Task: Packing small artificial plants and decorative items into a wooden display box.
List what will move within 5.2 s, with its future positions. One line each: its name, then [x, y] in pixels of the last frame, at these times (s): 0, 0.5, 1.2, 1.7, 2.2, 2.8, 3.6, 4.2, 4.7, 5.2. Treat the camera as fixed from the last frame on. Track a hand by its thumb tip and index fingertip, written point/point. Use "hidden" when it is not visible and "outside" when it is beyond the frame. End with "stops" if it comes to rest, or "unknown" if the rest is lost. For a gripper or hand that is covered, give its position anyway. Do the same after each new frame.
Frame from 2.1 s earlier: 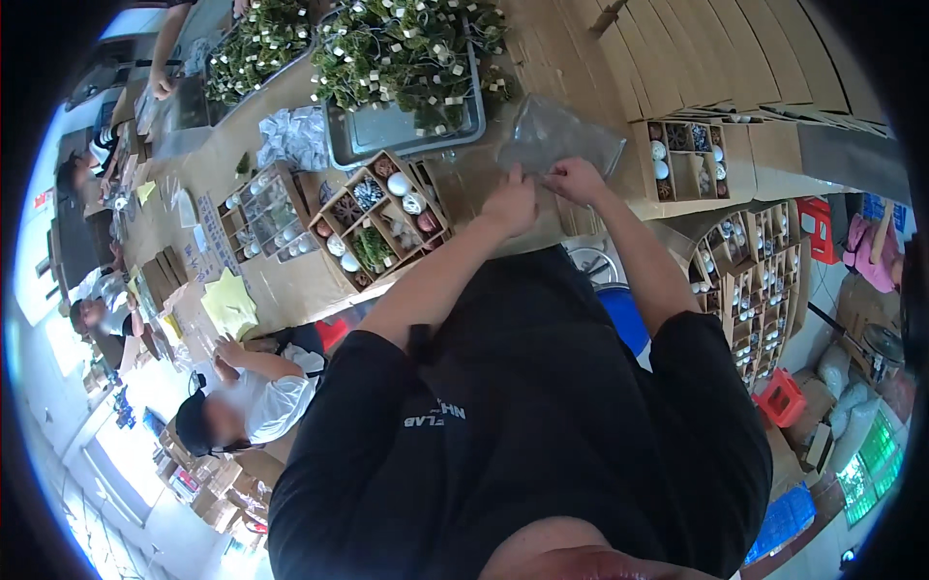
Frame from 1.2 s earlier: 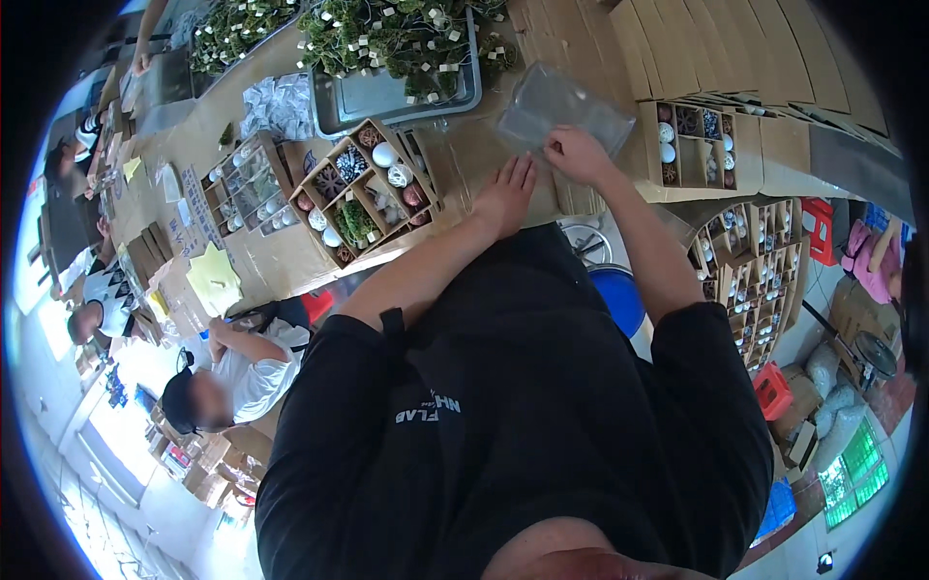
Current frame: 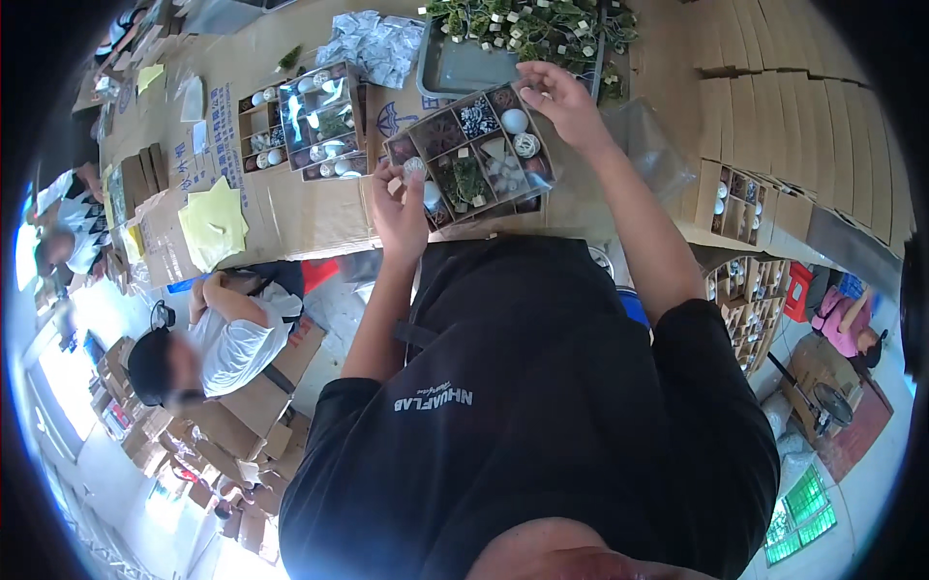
wooden compartment box of ornaments: [469, 157] [470, 170] [466, 172] [451, 171] [318, 125] [324, 100] stops
clear plastic lid: [469, 154] [467, 168] [463, 171] [449, 170] [316, 124] [325, 99] stops
bunch of miniature green trees: hidden hidden hidden hidden hidden hidden [542, 22] [493, 77] [482, 165] [474, 212]
left hand: [416, 174]/[401, 171] [439, 222]/[420, 221] [416, 182]/[388, 177] [384, 139]/[391, 142] [268, 153]/[295, 157] [423, 107]/[409, 91] [527, 5]/[530, 25] [468, 56]/[504, 78] [428, 142]/[445, 135] [487, 208]/[479, 189]
right hand: [525, 92]/[521, 67] [515, 106]/[509, 93] [501, 103]/[497, 102] [489, 110]/[485, 111] [370, 58]/[393, 47] [560, 33]/[556, 34] [529, 41]/[541, 33] [502, 109]/[486, 60] [521, 127]/[501, 132] [488, 154]/[471, 171]

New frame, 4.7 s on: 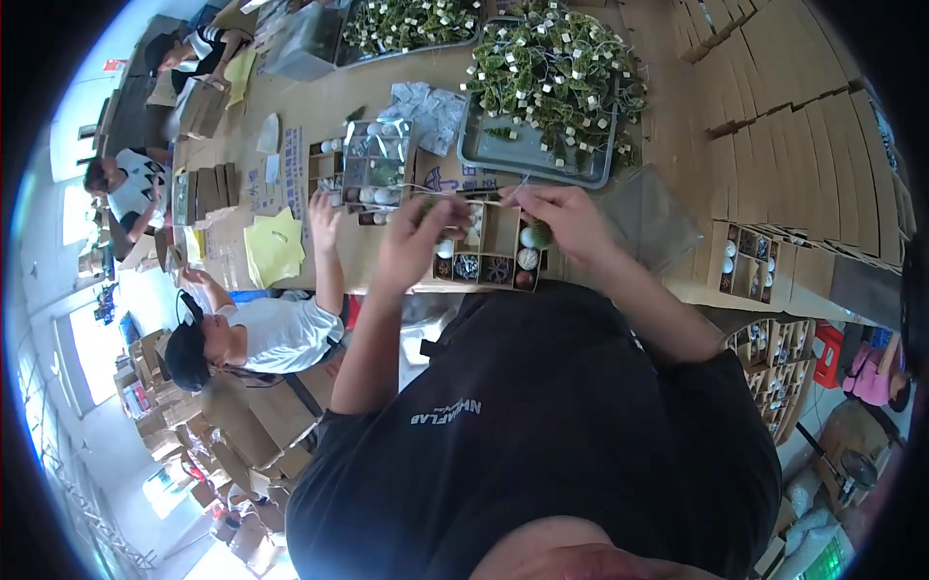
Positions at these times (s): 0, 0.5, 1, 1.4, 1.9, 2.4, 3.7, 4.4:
bunch of miniature green trees: [479, 220] [483, 256] [468, 254] [470, 239] [494, 265] hidden [500, 224] [500, 224]
left hand: [446, 202]/[461, 197] [494, 259]/[490, 244] [486, 260]/[496, 258] [489, 236]/[502, 235] [502, 257]/[537, 243] [477, 265]/[517, 231] [592, 211]/[589, 207] [507, 159]/[540, 168]
right hand: [521, 192]/[508, 197] [497, 215]/[487, 229] [495, 223]/[491, 223] [491, 274]/[491, 261] [504, 261]/[495, 264] [504, 239]/[496, 233] [592, 153]/[583, 160] [561, 197]/[563, 200]

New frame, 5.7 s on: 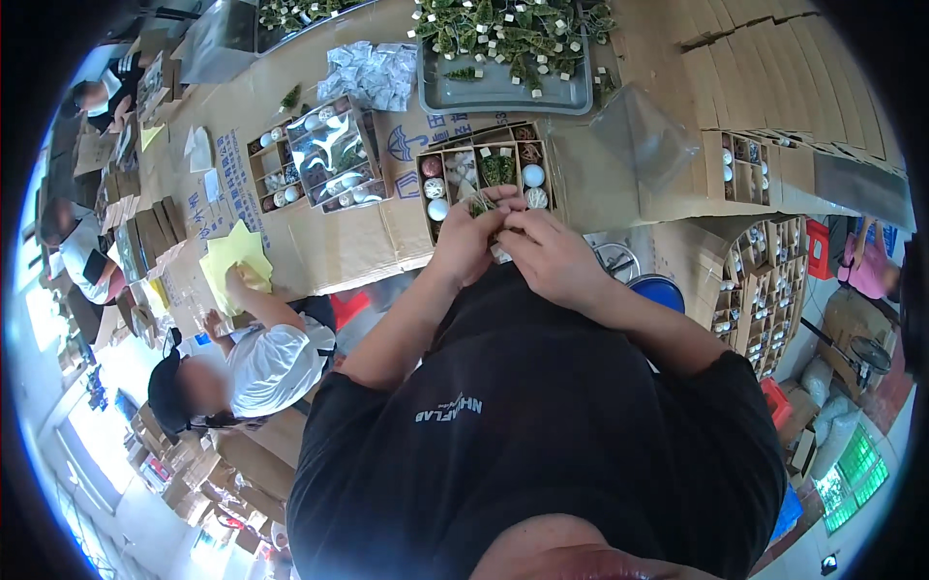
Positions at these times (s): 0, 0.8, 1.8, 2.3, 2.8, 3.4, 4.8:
small white sachet: hidden hidden hidden hidden [420, 56] [524, 181] hidden
left hand: [508, 208]/[510, 190] [515, 196]/[527, 143] [527, 231]/[511, 186] [546, 224]/[509, 170] [493, 227]/[472, 178] [499, 220]/[513, 188] [501, 211]/[509, 187]
right hand: [514, 252]/[507, 236] [522, 184]/[513, 189] [493, 173]/[497, 158] [406, 70]/[417, 68] [419, 59]/[422, 57] [532, 177]/[536, 172] [612, 159]/[625, 163]

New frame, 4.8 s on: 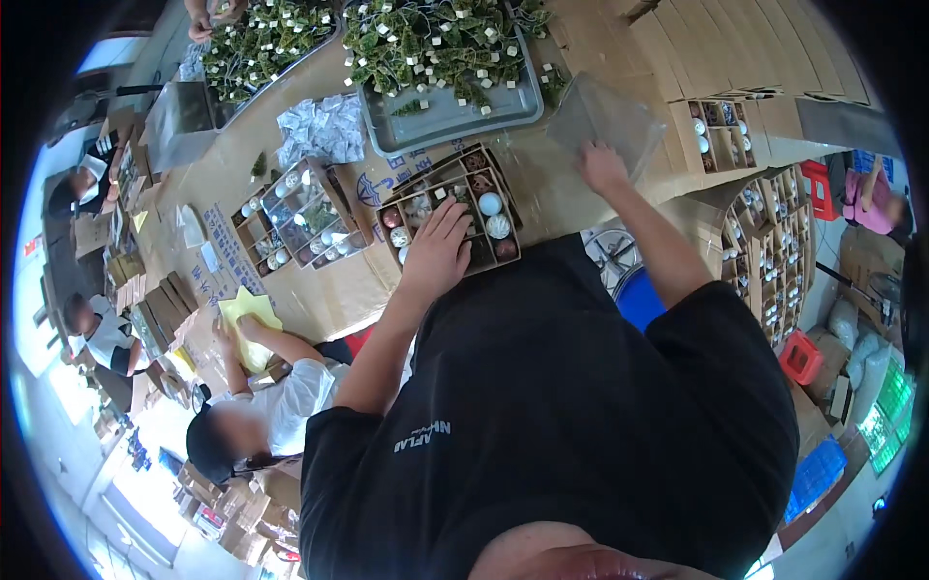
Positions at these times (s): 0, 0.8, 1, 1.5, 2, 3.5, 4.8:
wooden compartment box of ornaments: [449, 220] [449, 220] [449, 220] [449, 220] [449, 220] [442, 221] [427, 216]
clear plastic lid: [605, 128] [600, 139] [573, 150] [622, 132] [528, 195] [442, 220] [427, 215]
bunch of miniature green trees: [459, 202] [459, 202] [459, 202] [459, 202] [459, 202] [443, 200] [427, 197]
left hand: [468, 243]/[470, 218] [581, 180]/[574, 192] [556, 174]/[554, 188] [586, 145]/[575, 146] [513, 256]/[493, 193] [424, 281]/[409, 263] [368, 196]/[368, 195]
right hand: [575, 155]/[590, 155] [586, 171]/[586, 172] [593, 155]/[595, 152] [642, 119]/[642, 122] [577, 169]/[578, 177] [469, 160]/[469, 138] [455, 166]/[466, 156]

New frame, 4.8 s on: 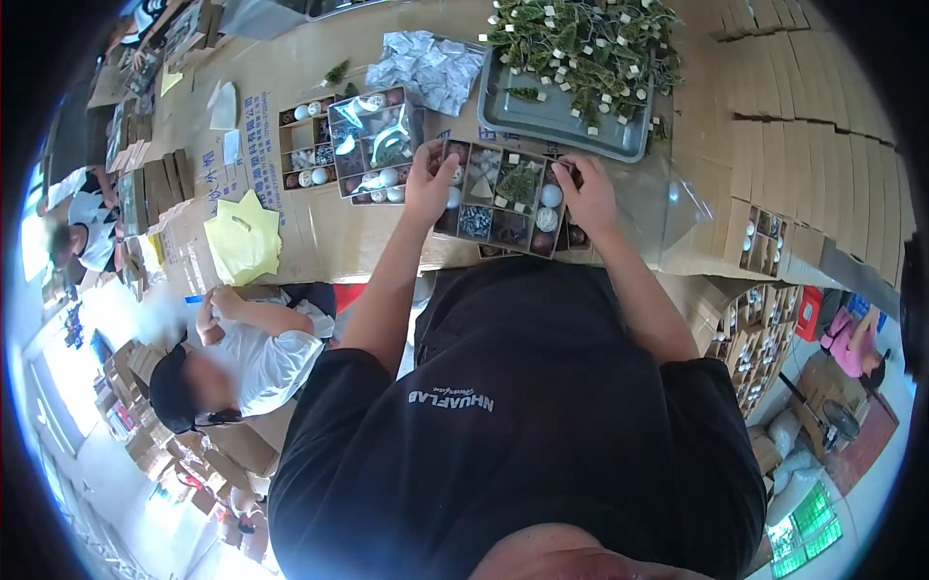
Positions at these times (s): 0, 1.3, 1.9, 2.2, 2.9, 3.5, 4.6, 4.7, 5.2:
wooden compartment box of ornaments: [501, 197] [366, 157] [338, 149] [354, 143] stops
clear plastic lid: [501, 196] [366, 156] [338, 148] [355, 141] stops
bunch of miniature green trees: [517, 181] [359, 139] [326, 166] [362, 142] hidden hidden hidden hidden hidden
miniature green tree with wooden base: [525, 93] [525, 93] [525, 93] [525, 93] [492, 149] [496, 80] [449, 110] [434, 134] [454, 160]
miniature green tree with wooden base: hidden hidden hidden hidden [580, 104] [522, 122] [514, 191] [532, 194] [541, 199]
left hand: [458, 151]/[452, 148] [309, 166]/[327, 168] [300, 178]/[319, 194] [464, 109]/[458, 98] [506, 152]/[493, 140] [502, 93]/[485, 74] [452, 139]/[476, 138] [439, 165]/[463, 160] [457, 190]/[481, 182]
right hand: [559, 167]/[568, 162] [389, 122]/[422, 137] [574, 96]/[589, 91] [593, 110]/[611, 111] [576, 116]/[587, 122] [552, 111]/[548, 107] [508, 173]/[489, 172] [539, 169]/[515, 168] [508, 204]/[504, 176]

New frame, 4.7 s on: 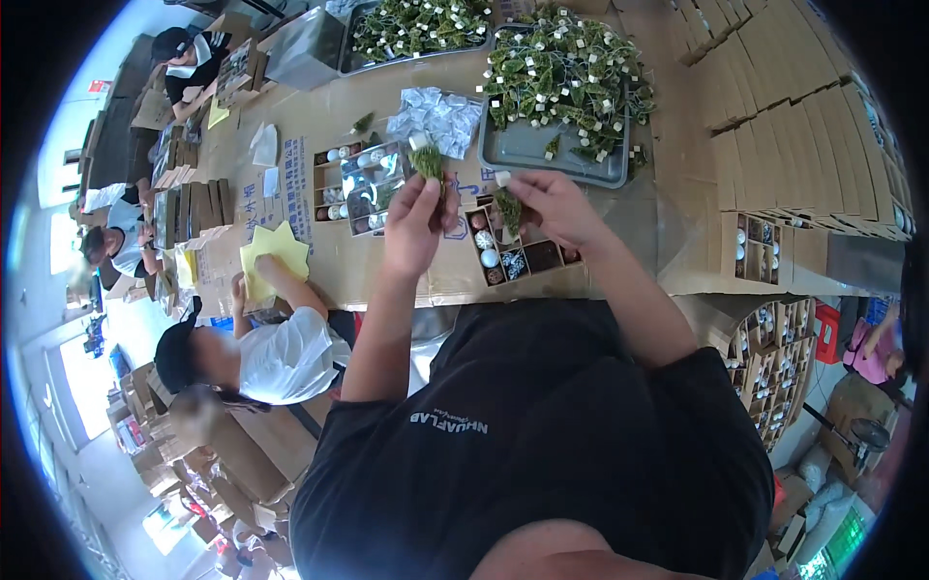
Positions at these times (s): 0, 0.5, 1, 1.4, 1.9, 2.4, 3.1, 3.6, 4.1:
miniature green tree with wooden base: [427, 159] [443, 181] [421, 172] [466, 193] [494, 200] [495, 213] [477, 198] [477, 204] [479, 216]
miniature green tree with wooden base: [508, 206] [514, 207] [500, 199] [505, 206] [519, 178] [508, 211] [495, 199] [493, 206] [501, 221]
left hand: [429, 181]/[449, 178] [444, 201]/[464, 197] [425, 192]/[448, 188] [464, 205]/[480, 217] [491, 217]/[507, 223] [480, 221]/[502, 238] [472, 213]/[499, 227] [471, 223]/[495, 235] [489, 233]/[508, 234]
right hand: [511, 184]/[494, 187] [485, 211]/[484, 192] [502, 223]/[492, 205] [519, 220]/[508, 201] [535, 189]/[526, 174] [540, 214]/[515, 200] [518, 236]/[505, 229] [512, 214]/[504, 218] [510, 205]/[501, 207]

